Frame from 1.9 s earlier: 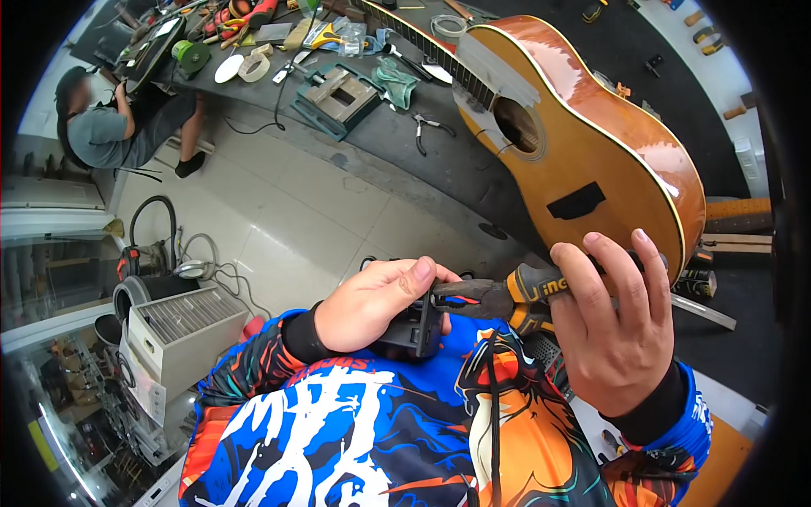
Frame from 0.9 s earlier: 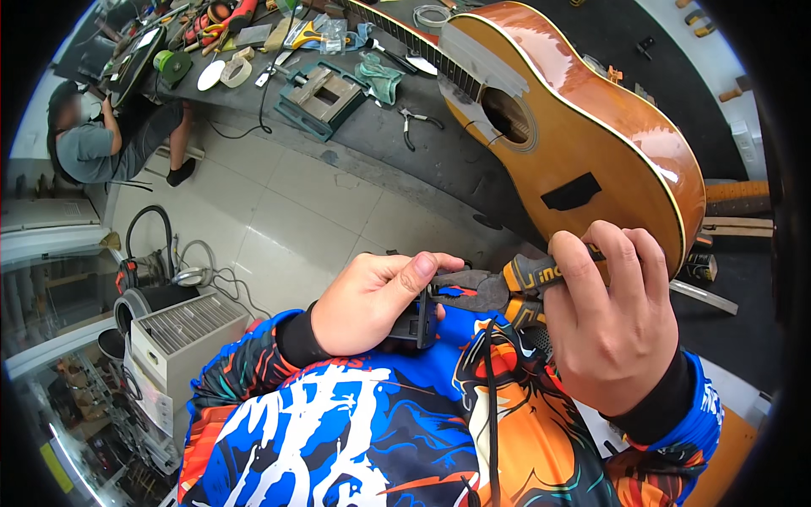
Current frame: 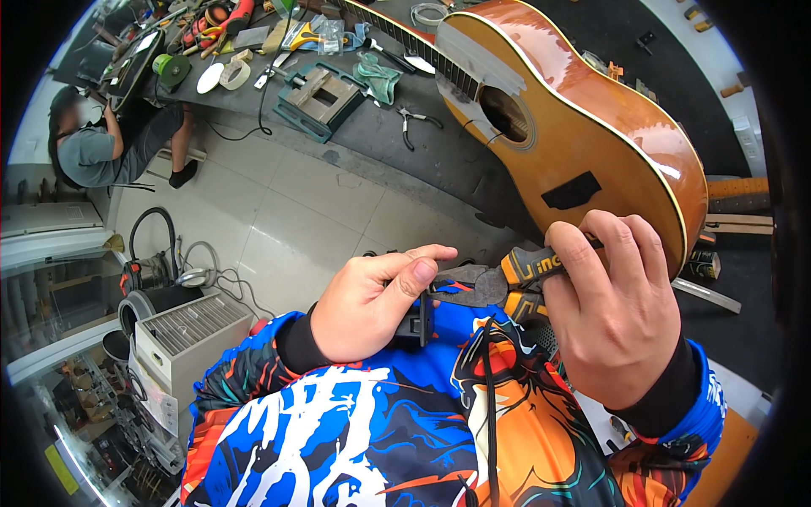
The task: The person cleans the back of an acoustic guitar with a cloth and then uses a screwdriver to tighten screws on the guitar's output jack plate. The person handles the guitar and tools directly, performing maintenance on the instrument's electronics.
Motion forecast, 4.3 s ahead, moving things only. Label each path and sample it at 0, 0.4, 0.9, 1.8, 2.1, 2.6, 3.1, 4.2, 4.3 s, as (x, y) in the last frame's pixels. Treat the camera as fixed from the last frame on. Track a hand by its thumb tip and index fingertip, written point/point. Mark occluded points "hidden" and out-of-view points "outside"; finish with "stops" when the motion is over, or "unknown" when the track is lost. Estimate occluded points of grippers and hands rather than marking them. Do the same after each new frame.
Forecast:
yellow and black pliers: (509, 284) (513, 306) (558, 323) (654, 340) (634, 288) hidden hidden (640, 273) (640, 273)
black output jack plate: (414, 322) (414, 328) (412, 302) (445, 285) (451, 267) (400, 279) (310, 261) (666, 307) (667, 303)
left hand: (434, 259)/(454, 254) (434, 270)/(450, 260) (395, 244)/(447, 249) (445, 267)/(463, 242) (447, 223)/(462, 227) (369, 239)/(407, 237) (293, 224)/(321, 224) (652, 215)/(633, 133) (663, 217)/(644, 132)
right hand: (570, 304)/(580, 285) (569, 316)/(579, 293) (604, 336)/(611, 316) (615, 360)/(626, 342) (610, 296)/(617, 291) (624, 282)/(637, 278) (463, 284)/(475, 257) (648, 321)/(686, 290) (648, 317)/(686, 286)

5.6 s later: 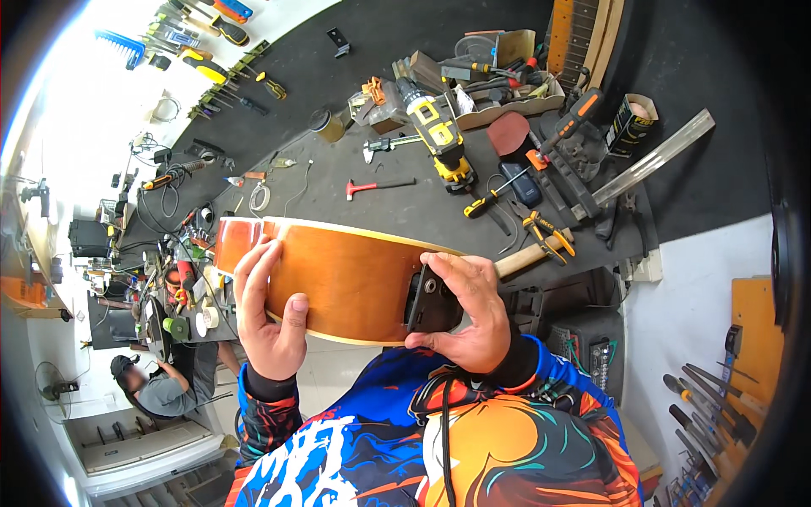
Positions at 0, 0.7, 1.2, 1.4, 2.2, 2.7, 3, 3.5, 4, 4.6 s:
black output jack plate: (432, 300) (524, 284) hidden hidden hidden (489, 227) stops
green cloth: (261, 279) (261, 279) (261, 279) (261, 279) (213, 325) (393, 386) (407, 267) (363, 339) (388, 284) (429, 336)
left hand: (302, 293)/(276, 247) (303, 304)/(259, 252) (357, 366)/(334, 348) (329, 366)/(308, 354) (220, 318)/(212, 311) (351, 463)/(381, 362) (330, 286)/(318, 211) (340, 253)/(330, 185) (331, 249)/(320, 182) (325, 245)/(314, 174)
right hand: (413, 344)/(430, 260) (497, 297)/(549, 239) (495, 232)/(484, 202) (526, 231)/(524, 204) (372, 392)/(380, 377) (444, 363)/(443, 351) (425, 270)/(430, 238) (404, 347)/(394, 308) (417, 310)/(407, 250) (410, 364)/(418, 320)

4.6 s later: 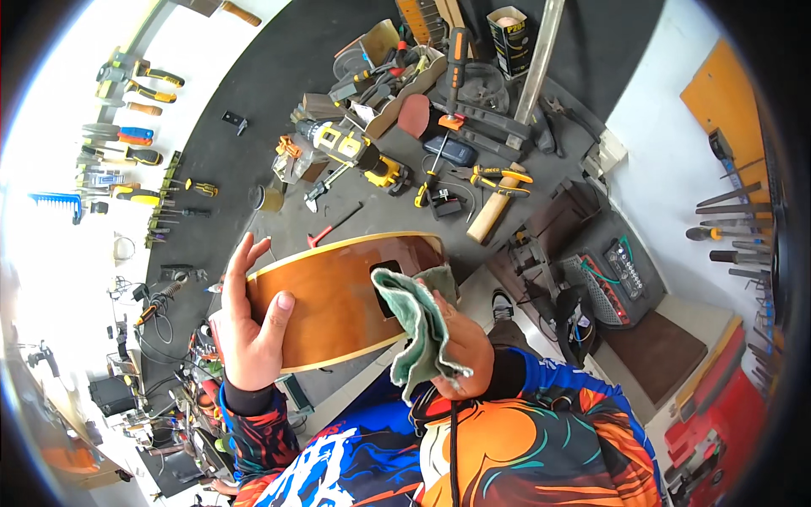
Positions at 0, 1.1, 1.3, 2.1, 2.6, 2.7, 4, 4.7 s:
green cloth: (418, 327) (442, 313) (340, 309) (221, 317) (369, 187) (418, 156) (425, 339) (359, 291)
left hand: (283, 292)/(249, 237) (270, 284)/(242, 236) (224, 291)/(228, 238) (159, 337)/(197, 246) (158, 333)/(182, 251) (159, 331)/(182, 251) (169, 322)/(179, 251) (173, 319)/(183, 249)
right hand: (427, 366)/(409, 320) (420, 357)/(417, 318) (357, 360)/(343, 295) (270, 348)/(260, 266) (377, 213)/(379, 190) (407, 190)/(402, 178) (426, 392)/(395, 348) (362, 348)/(339, 299)

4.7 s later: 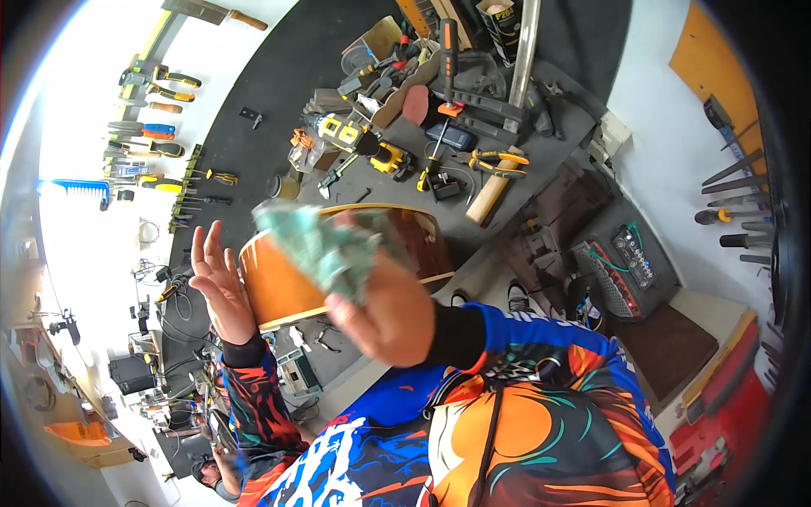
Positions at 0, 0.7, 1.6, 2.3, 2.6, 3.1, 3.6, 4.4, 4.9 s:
black output jack plate: (445, 186) hidden hidden (441, 193) (437, 177) (418, 228) (404, 247) (396, 262) (400, 263)
green cloth: (323, 247) (411, 336) (304, 341) stops
left hand: (184, 282)/(198, 227) (182, 315)/(183, 262) (280, 385)/(267, 371) (268, 372)/(243, 356) (256, 365)/(226, 347) (286, 312)/(245, 272) (287, 305)/(256, 265) (280, 300)/(251, 262) (277, 301)/(247, 264)
right hand: (339, 308)/(319, 262) (412, 343)/(403, 328) (475, 313)/(478, 300) (450, 208)/(433, 175) (445, 199)/(439, 151) (430, 273)/(427, 167) (411, 288)/(404, 201) (391, 303)/(377, 222) (397, 305)/(384, 224)

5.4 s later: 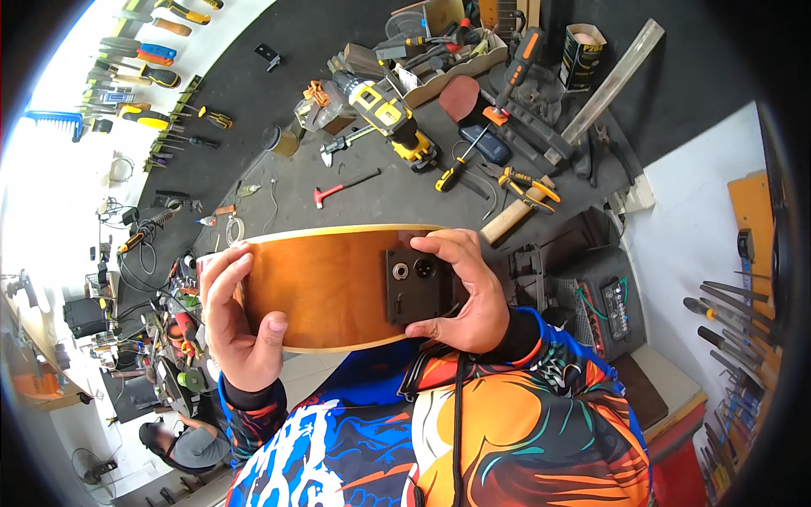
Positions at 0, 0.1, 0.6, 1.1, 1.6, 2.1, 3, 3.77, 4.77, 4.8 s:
black output jack plate: (413, 285) (412, 285) (414, 283) (397, 291) (391, 304) hidden hidden hidden hidden hidden
black preamp box with wire: hidden hidden hidden hidden hidden hidden (221, 275) (229, 249) (247, 232) (249, 230)
left hand: (279, 315)/(244, 255) (278, 315)/(243, 255) (280, 315)/(243, 254) (268, 319)/(228, 258) (180, 358)/(154, 325) (187, 365)/(174, 360) (211, 281)/(204, 264) (233, 261)/(231, 239) (251, 243)/(246, 229) (253, 240)/(247, 226)
right hand: (407, 334)/(415, 243) (407, 334)/(415, 244) (410, 329)/(414, 246) (410, 327)/(415, 252) (476, 288)/(484, 243) (569, 195)/(573, 168) (496, 444)/(554, 450) (446, 479)/(487, 493) (463, 468)/(493, 486) (460, 469)/(491, 486)

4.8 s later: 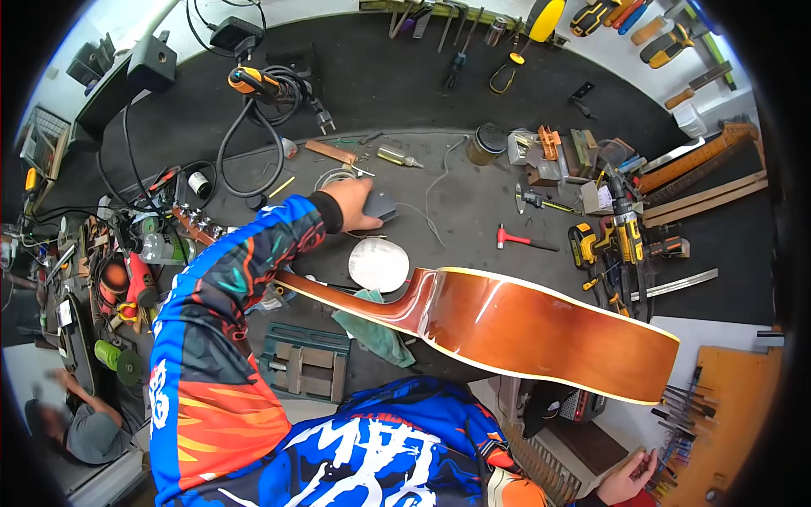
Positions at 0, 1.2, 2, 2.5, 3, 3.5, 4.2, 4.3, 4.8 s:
black preamp box with wire: (379, 207) (445, 151) (426, 152) stops
yellow-handled snips: (232, 304) (232, 304) (232, 304) (232, 304) (232, 304) (232, 304) (190, 309) (177, 314) (171, 333)
tan sanding block: (202, 299) (202, 299) (202, 299) (202, 299) (202, 299) (214, 280) (183, 282) (181, 287) (173, 304)
left hand: (377, 223)/(363, 196) (437, 130)/(438, 146) (311, 255)/(299, 224) (282, 405)/(270, 396) (255, 415)/(244, 406) (235, 318)/(228, 278) (199, 325)/(195, 288) (187, 332)/(180, 294) (188, 349)/(170, 315)
right hand: (643, 450)/(654, 451) (629, 472)/(640, 470) (632, 418)/(640, 409) (532, 398)/(534, 387) (512, 405)/(514, 394) (446, 438)/(451, 425) (418, 455)/(426, 443) (415, 450)/(425, 439) (359, 382)/(365, 367)

